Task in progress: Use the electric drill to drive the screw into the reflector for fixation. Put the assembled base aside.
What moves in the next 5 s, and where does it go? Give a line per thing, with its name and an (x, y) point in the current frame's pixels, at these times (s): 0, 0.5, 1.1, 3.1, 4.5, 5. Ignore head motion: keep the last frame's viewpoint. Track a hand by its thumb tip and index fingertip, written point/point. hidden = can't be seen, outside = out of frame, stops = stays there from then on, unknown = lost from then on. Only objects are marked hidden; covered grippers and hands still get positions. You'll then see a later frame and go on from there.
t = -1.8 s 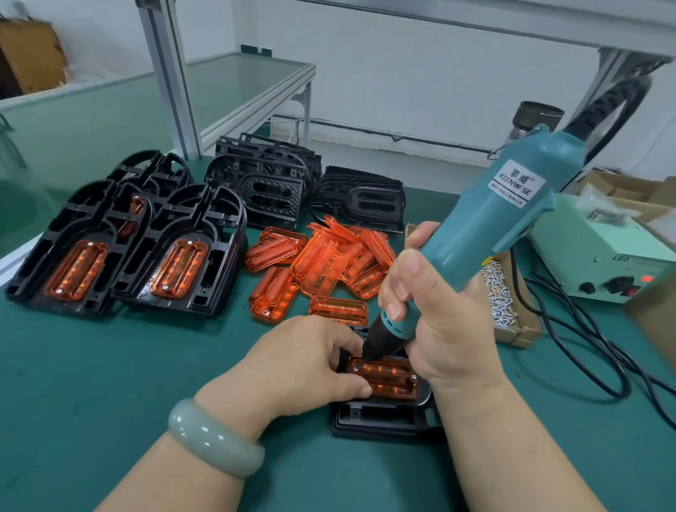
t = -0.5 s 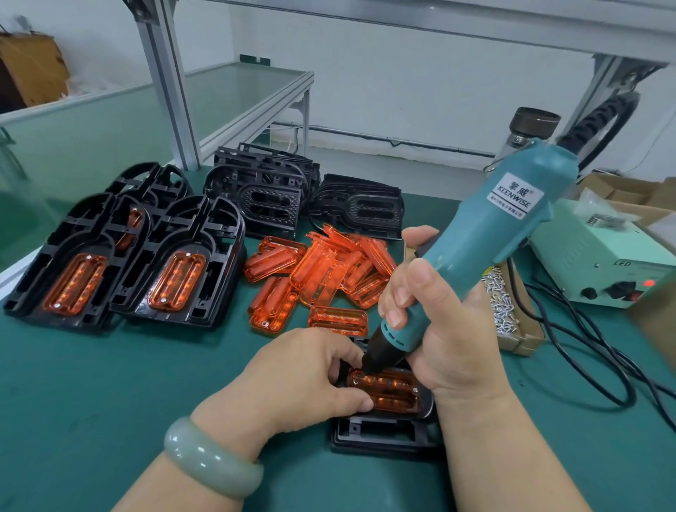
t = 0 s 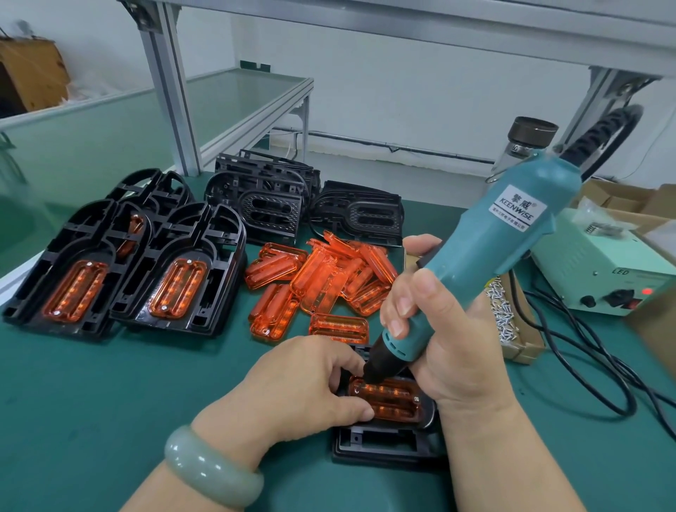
teal electric screwdriver: (481, 249) (525, 268) (548, 290) (495, 310) (496, 300) (497, 293)
black base with fitted orange reflector: (391, 414) (397, 411) (412, 414) (50, 230) (34, 274) (50, 257)
left hand: (376, 409)/(373, 376) (376, 410)/(376, 363) (394, 403)/(395, 342) (164, 217)/(125, 193) (159, 255)/(87, 232) (238, 210)/(212, 177)
right hand: (406, 267)/(397, 240) (482, 247)/(464, 232) (549, 259)/(523, 247) (483, 266)/(440, 241) (513, 265)/(484, 249) (515, 266)/(482, 244)

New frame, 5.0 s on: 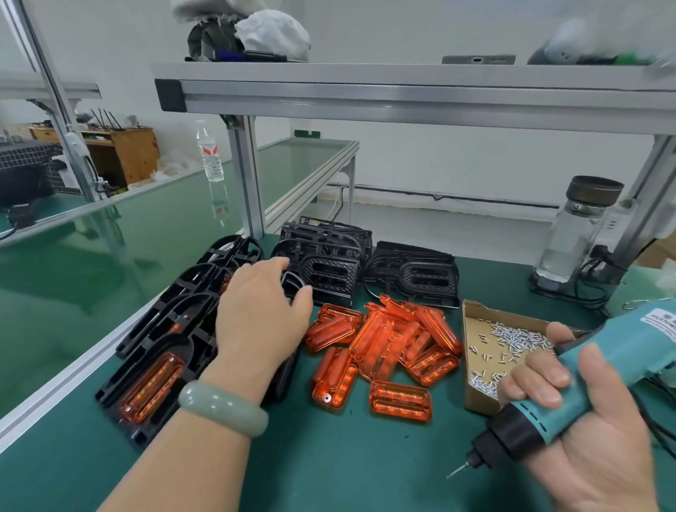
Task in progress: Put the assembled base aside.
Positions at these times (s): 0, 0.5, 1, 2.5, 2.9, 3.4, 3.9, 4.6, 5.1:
teal electric screwdriver: (579, 382) (563, 378) (556, 376) (599, 387) (614, 391) (616, 389) (606, 392) (584, 390) (581, 391)
black plastic base: (319, 272) (319, 272) (319, 263) (378, 271) (415, 380) (450, 489) (441, 508) (442, 502) (442, 502)
left hand: (305, 281)/(283, 251) (344, 262)/(343, 238) (357, 271)/(341, 250) (342, 246)/(336, 228) (369, 362)/(373, 331) (413, 435)/(436, 415) (412, 442)/(426, 419) (391, 370)/(401, 354) (415, 382)/(433, 353)
right hand: (598, 357)/(554, 324) (556, 341)/(531, 328) (541, 342)/(519, 329) (595, 343)/(571, 334) (623, 346)/(594, 333) (630, 343)/(595, 329) (614, 346)/(581, 333) (591, 347)/(562, 334) (587, 345)/(559, 333)

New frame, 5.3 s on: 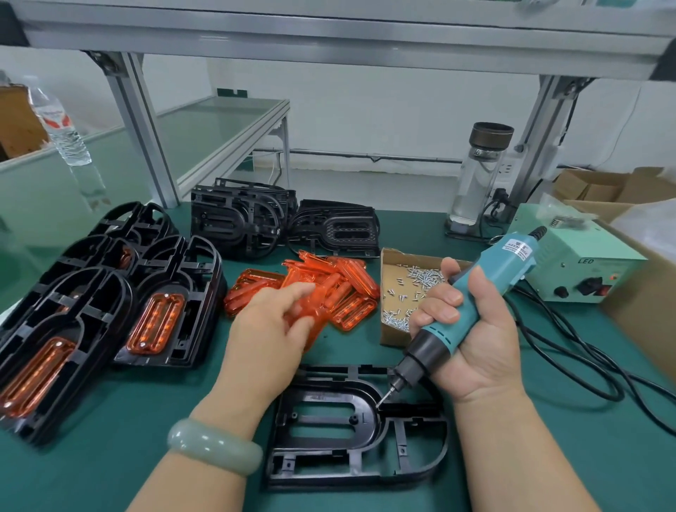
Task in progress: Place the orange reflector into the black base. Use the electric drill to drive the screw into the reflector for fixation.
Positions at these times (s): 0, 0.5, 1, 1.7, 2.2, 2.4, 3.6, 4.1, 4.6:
teal electric screwdriver: (463, 308) (456, 311) (458, 312) (461, 310) (462, 311) (461, 312) (465, 312) (482, 304) (472, 303)
orange reflector: (311, 311) (307, 315) (314, 315) (318, 360) (330, 412) (331, 412) (334, 386) (348, 373) (348, 373)
left hand: (308, 314)/(316, 277) (291, 312)/(293, 296) (306, 317)/(305, 293) (314, 344)/(307, 344) (332, 379)/(333, 389) (337, 382)/(338, 382) (362, 409)/(361, 363) (370, 352)/(375, 335) (423, 297)/(419, 308)

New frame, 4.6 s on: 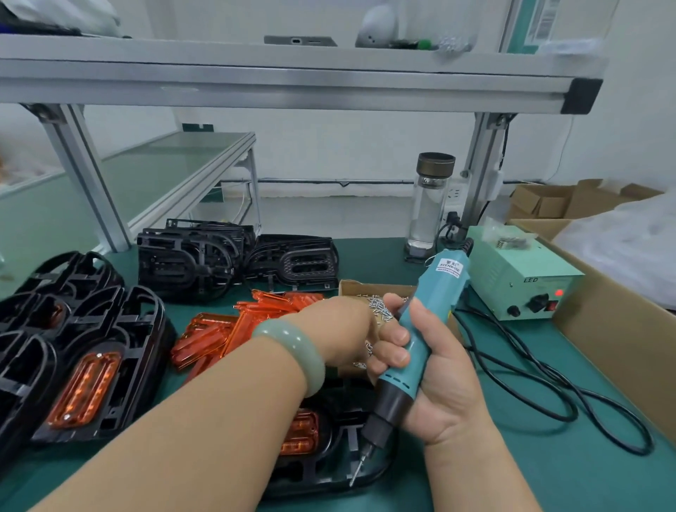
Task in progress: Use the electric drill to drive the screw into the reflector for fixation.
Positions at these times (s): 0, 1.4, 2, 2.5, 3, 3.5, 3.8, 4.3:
teal electric screwdriver: (417, 340) (422, 342) (416, 342) (412, 346) (411, 346) (424, 340) (444, 337) (441, 340)
left hand: (378, 332)/(375, 343) (366, 313)/(379, 311) (289, 331)/(296, 325) (253, 369)/(259, 373) (239, 357)/(247, 360) (271, 377)/(272, 360) (292, 390)/(295, 372) (301, 392)/(316, 386)
right hand: (408, 303)/(387, 298) (414, 302)/(393, 298) (407, 300)/(384, 298) (404, 303)/(386, 300) (404, 303)/(386, 301) (415, 299)/(404, 297) (451, 295)/(436, 295) (451, 297)/(438, 301)

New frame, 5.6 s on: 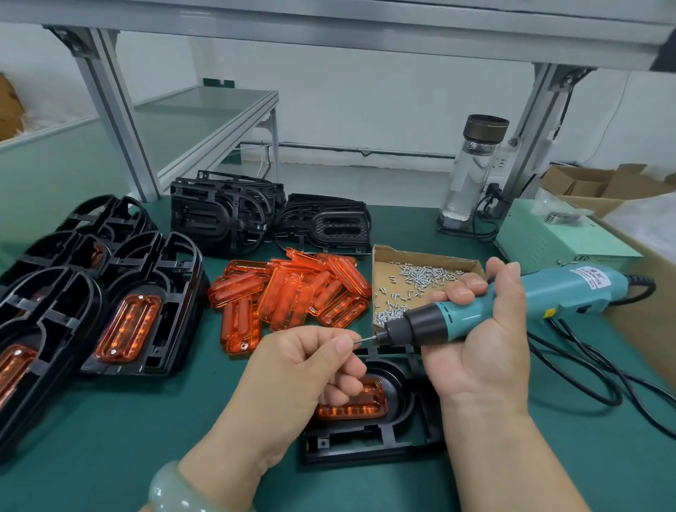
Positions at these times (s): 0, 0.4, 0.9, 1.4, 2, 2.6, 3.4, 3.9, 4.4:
teal electric screwdriver: (496, 306) (496, 305) (494, 307) (495, 307) (495, 310) (493, 311) (509, 304) (518, 276) (514, 261)
small silver screw: (357, 341) (358, 340) (358, 338) (355, 338) (354, 335) (359, 336) (368, 351) (376, 384) (382, 390)
left hand: (350, 336)/(367, 341) (349, 334)/(363, 349) (347, 338)/(361, 341) (347, 341)/(359, 339) (356, 348)/(362, 331) (352, 339)/(365, 332) (334, 355)/(343, 353) (364, 387)/(372, 373) (360, 386)/(368, 378)
right hand: (506, 260)/(493, 271) (505, 261)/(493, 270) (504, 261)/(492, 275) (505, 259)/(496, 275) (507, 260)/(500, 282) (505, 262)/(496, 283) (509, 256)/(500, 275) (475, 253)/(477, 262) (455, 253)/(461, 252)

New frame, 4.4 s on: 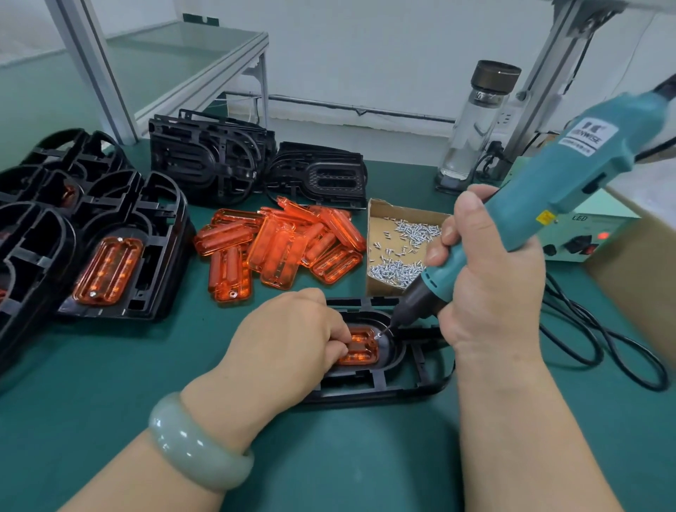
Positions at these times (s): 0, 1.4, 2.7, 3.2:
teal electric screwdriver: (523, 206) (466, 170) (481, 187) (484, 188)
right hand: (461, 197)/(467, 197) (387, 206)/(398, 190) (395, 215)/(404, 197) (404, 215)/(405, 196)

